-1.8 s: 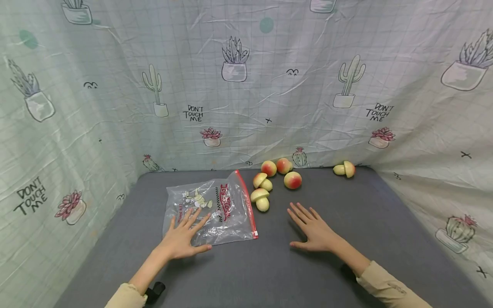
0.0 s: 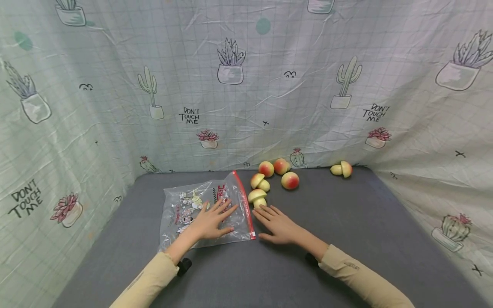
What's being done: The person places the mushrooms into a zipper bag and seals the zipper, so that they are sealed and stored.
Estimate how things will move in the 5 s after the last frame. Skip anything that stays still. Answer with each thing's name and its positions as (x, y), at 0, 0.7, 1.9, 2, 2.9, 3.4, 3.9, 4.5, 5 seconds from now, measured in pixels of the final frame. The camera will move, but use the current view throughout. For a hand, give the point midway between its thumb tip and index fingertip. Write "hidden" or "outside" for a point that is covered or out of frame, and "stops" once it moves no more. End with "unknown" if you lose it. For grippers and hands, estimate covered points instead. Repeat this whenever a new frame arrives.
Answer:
left hand: (233, 218) (238, 214) (235, 222) (235, 222) (234, 223) (228, 227) (225, 229) (226, 229) (228, 234)

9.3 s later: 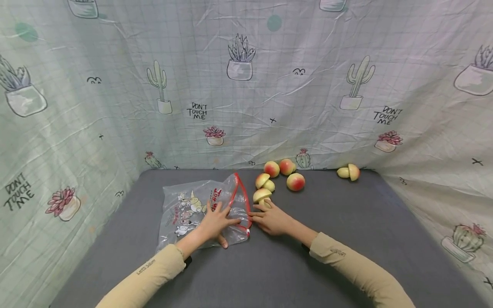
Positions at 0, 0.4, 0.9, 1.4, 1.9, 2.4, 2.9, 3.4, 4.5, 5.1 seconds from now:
yellow toy mushroom: (263, 198) (263, 198) (263, 198) (263, 198) (262, 198) (261, 198) (260, 199) (258, 199) (253, 207) (250, 206)
right hand: (251, 224) (254, 215) (259, 203) (258, 200) (262, 199) (260, 200) (259, 199) (257, 200) (251, 206) (251, 206)

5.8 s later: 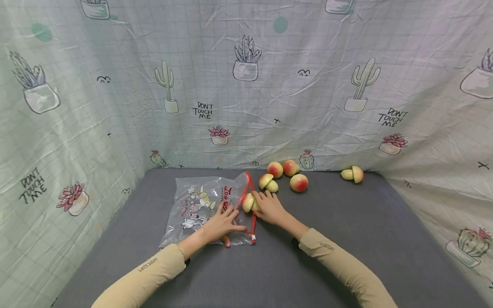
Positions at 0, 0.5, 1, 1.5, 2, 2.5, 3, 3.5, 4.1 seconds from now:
right hand: (251, 203) (249, 198) (256, 201) (256, 207) (251, 207) (249, 205) (248, 209) (249, 211) (249, 214)

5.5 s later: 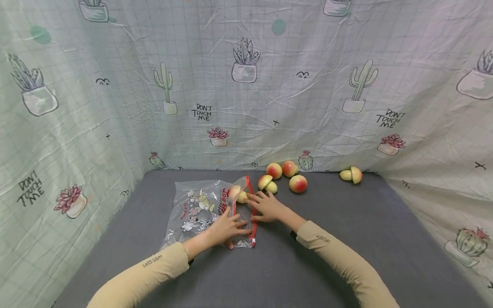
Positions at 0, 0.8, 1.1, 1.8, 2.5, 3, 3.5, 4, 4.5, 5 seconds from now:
right hand: (246, 210) (244, 208) (246, 208) (251, 204) (263, 192) (269, 184) (270, 181) (266, 182) stops

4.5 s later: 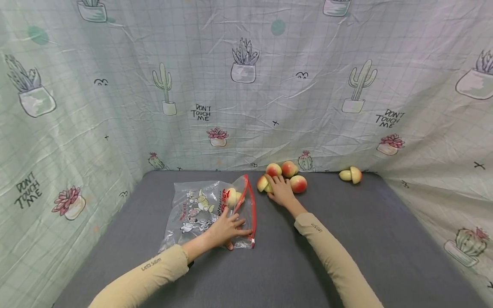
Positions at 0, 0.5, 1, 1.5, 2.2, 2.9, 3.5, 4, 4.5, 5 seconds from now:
yellow toy mushroom: (265, 184) (265, 186) (266, 188) (267, 191) (264, 197) (259, 200) (254, 201) (252, 201) stops
right hand: (265, 185) (265, 185) (266, 188) (267, 191) (265, 197) (260, 200) (255, 201) (254, 201) (252, 201) (255, 204)

